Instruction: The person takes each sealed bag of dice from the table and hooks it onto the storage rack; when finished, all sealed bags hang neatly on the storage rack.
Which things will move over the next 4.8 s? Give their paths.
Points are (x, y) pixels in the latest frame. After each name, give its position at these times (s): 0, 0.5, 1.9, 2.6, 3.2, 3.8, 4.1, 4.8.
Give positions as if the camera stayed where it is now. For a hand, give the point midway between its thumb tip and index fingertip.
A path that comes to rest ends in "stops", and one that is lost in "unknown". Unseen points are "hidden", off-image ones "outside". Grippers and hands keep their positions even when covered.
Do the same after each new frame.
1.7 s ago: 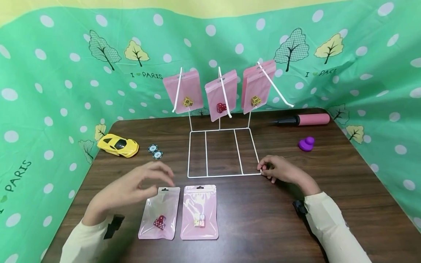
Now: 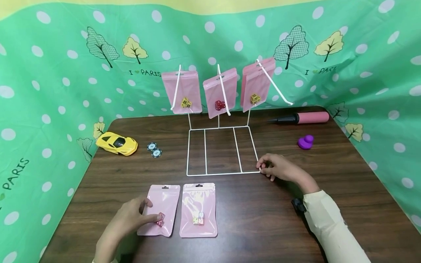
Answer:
pink sealed bag of red dice: (159, 210) (152, 199) (171, 140) (176, 123) (181, 96) stops
left hand: (161, 213) (145, 200) (158, 148) (168, 126) (176, 101) (165, 108) (175, 135) (182, 216)

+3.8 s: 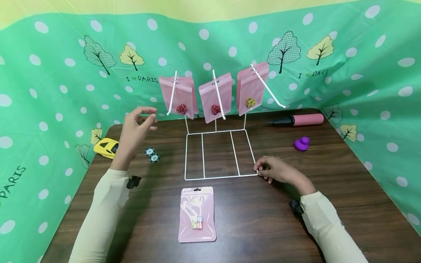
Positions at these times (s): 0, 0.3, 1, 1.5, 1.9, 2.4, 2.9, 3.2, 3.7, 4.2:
pink sealed bag of multicolored dice: (197, 214) (197, 214) (197, 214) (197, 214) (197, 213) (199, 219) (209, 201) (218, 176) (219, 147) (218, 111)
left hand: (162, 113) (171, 138) (180, 220) (198, 209) (197, 215) (194, 216) (199, 202) (201, 177) (208, 150) (212, 119)

